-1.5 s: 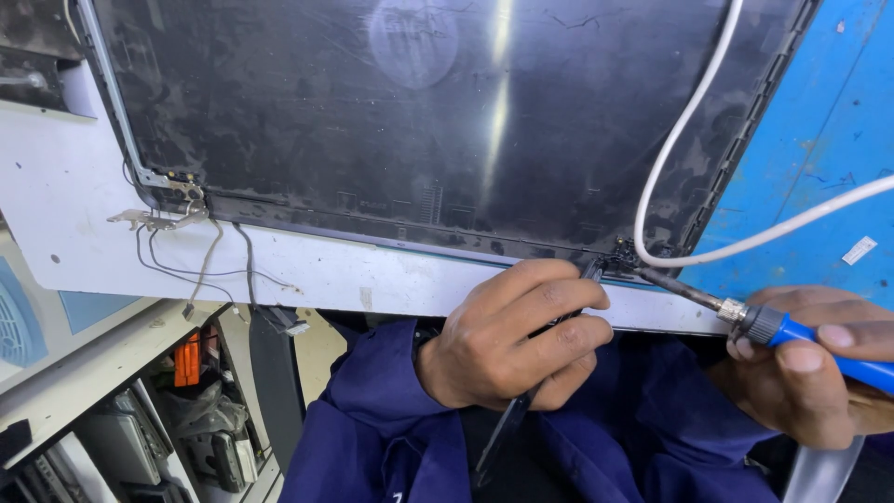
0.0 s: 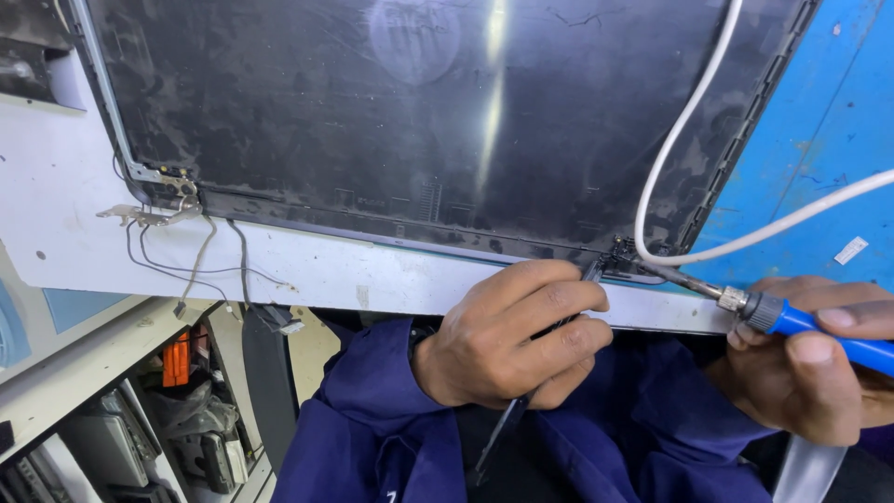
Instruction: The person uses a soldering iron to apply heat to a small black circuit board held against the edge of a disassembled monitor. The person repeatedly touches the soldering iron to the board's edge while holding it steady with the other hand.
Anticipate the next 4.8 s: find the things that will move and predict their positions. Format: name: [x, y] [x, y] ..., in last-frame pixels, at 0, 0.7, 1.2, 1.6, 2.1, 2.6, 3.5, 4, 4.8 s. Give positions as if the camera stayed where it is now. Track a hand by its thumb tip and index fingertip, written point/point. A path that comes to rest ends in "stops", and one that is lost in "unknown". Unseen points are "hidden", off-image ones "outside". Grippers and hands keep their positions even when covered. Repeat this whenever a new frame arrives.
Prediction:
right hand: [806, 336]/[819, 328] [802, 342]/[806, 349] [794, 342]/[806, 335] [804, 338]/[800, 362] [795, 341]/[802, 352] [804, 346]/[809, 339] [796, 348]/[807, 338] [845, 336]/[834, 310] [849, 348]/[834, 310]

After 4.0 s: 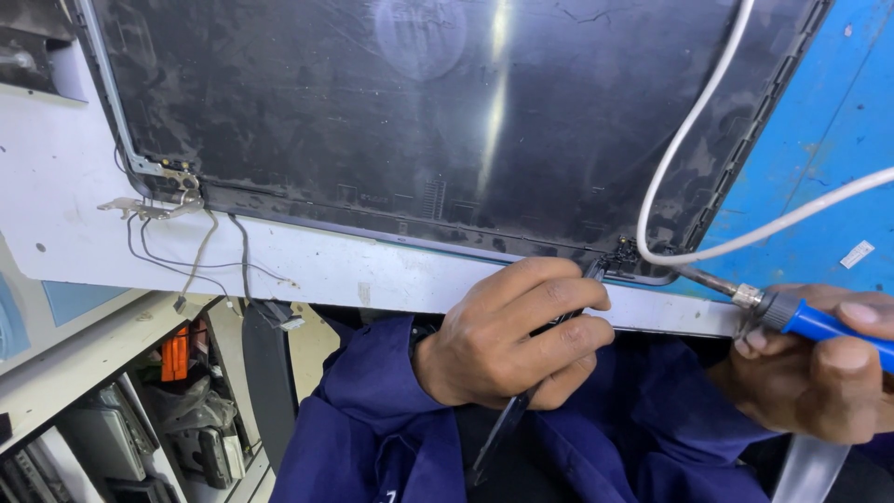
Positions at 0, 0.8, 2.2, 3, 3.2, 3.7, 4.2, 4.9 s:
blue-handled soldering iron: [781, 310] [778, 325] [743, 317] stops
left hand: [579, 316]/[597, 330] [585, 322]/[602, 334] [586, 318]/[606, 331] [588, 321]/[606, 334] [586, 321]/[605, 332] [594, 323]/[609, 336] [591, 329]/[608, 341] [594, 332]/[610, 349]
right hand: [849, 341]/[838, 315] [853, 352]/[838, 314] [777, 341]/[785, 326] [774, 342]/[782, 328] [776, 340]/[783, 326] [772, 337]/[779, 324] [769, 337]/[787, 323] [759, 326]/[781, 322]

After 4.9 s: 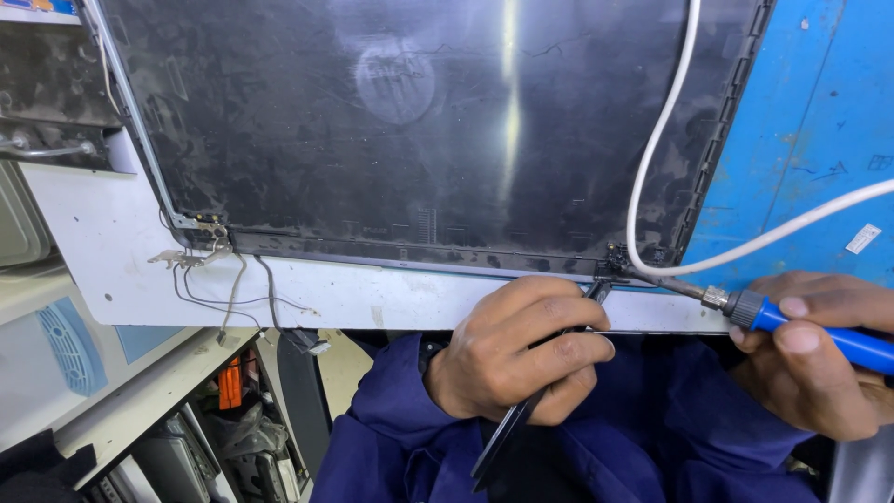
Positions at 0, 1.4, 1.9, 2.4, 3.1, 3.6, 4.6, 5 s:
blue-handled soldering iron: [750, 309] [759, 309] [751, 308] [750, 313] [770, 314] [762, 314] [767, 304] [767, 305]
black plastic strip with logo: [539, 386] [527, 380] [526, 378] [527, 378] [520, 379] [517, 379] [511, 378] [509, 377]
left hand: [585, 336]/[602, 351] [571, 328]/[587, 346] [568, 330]/[585, 344] [570, 330]/[586, 345] [562, 330]/[581, 346] [558, 332]/[578, 345] [552, 330]/[571, 346] [549, 330]/[567, 346]
right hand: [772, 318]/[795, 312] [805, 320]/[809, 316] [789, 325]/[800, 314] [789, 326]/[798, 316] [813, 335]/[817, 325] [805, 338]/[808, 324] [796, 299]/[758, 342] [799, 302]/[751, 343]

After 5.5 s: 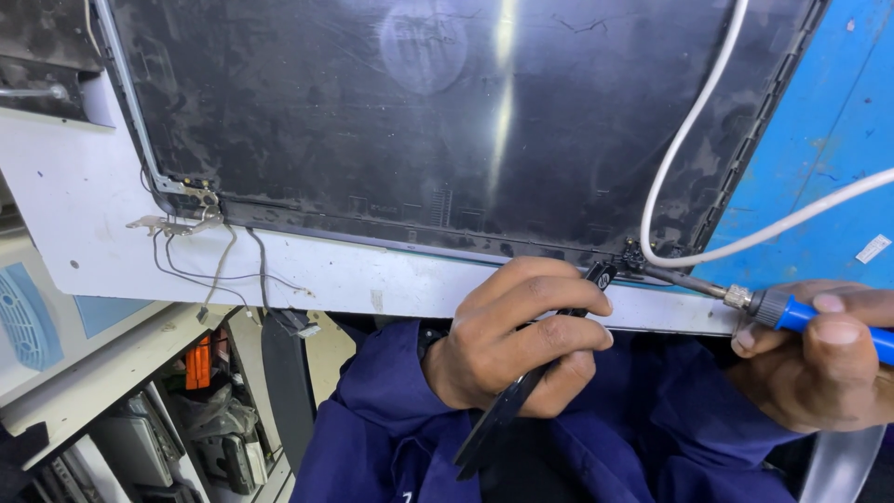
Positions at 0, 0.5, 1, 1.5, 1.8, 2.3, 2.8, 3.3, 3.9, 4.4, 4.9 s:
right hand: [828, 308]/[810, 319] [821, 318]/[769, 337] [803, 307]/[749, 345] [814, 316]/[757, 340] [826, 317]/[813, 319] [821, 316]/[764, 342] [809, 324]/[757, 342] [820, 320]/[761, 343] [807, 310]/[750, 337] [815, 320]/[799, 330] [829, 315]/[762, 343]

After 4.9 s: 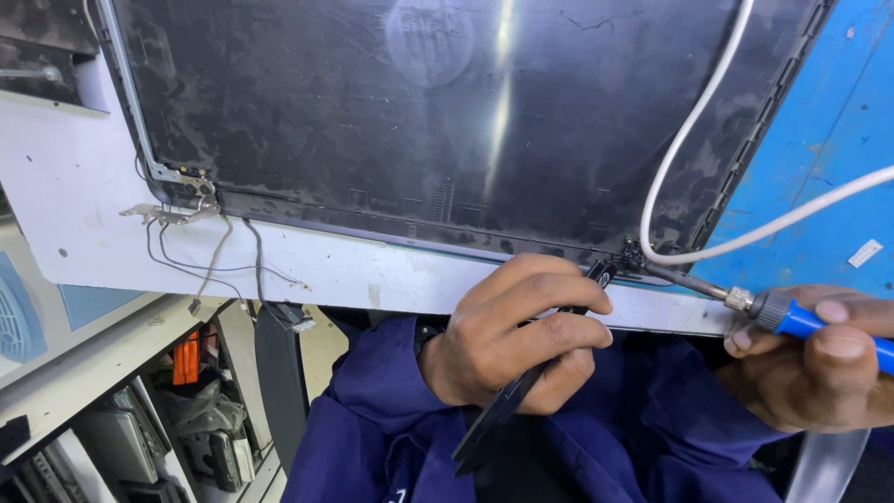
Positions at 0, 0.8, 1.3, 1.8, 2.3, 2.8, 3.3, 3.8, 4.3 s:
blue-handled soldering iron: [774, 312] [800, 315] [813, 317] [817, 317] [801, 311] [794, 311] [791, 307] [780, 310] [786, 312]
black plastic strip with logo: [532, 367] [558, 372] [553, 359] [520, 311] [525, 298] [526, 294] [524, 298] [520, 306] [519, 311]
left hand: [576, 319]/[597, 339] [617, 327]/[633, 344] [621, 320]/[608, 327] [614, 334]/[528, 271] [604, 315]/[552, 272] [609, 309]/[551, 272] [596, 307]/[544, 274] [604, 313]/[532, 282] [597, 311]/[529, 286]
right hand: [819, 319]/[754, 345] [846, 322]/[853, 309] [858, 328]/[880, 309] [883, 330]/[878, 311] [851, 325]/[860, 310] [832, 313]/[853, 313] [834, 316]/[851, 309] [818, 315]/[835, 312] [821, 317]/[843, 324]

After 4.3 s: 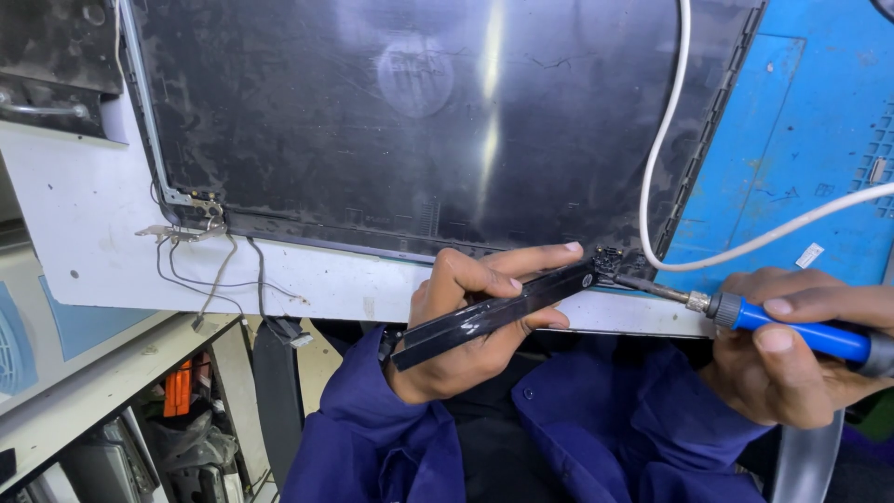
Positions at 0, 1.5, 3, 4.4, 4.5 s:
blue-handled soldering iron: [733, 312] [727, 320] [748, 327] [756, 315] [752, 315]
right hand: [761, 314]/[781, 320] [754, 330]/[769, 322] [737, 316]/[789, 343] [807, 331]/[805, 323] [798, 327]/[802, 322]

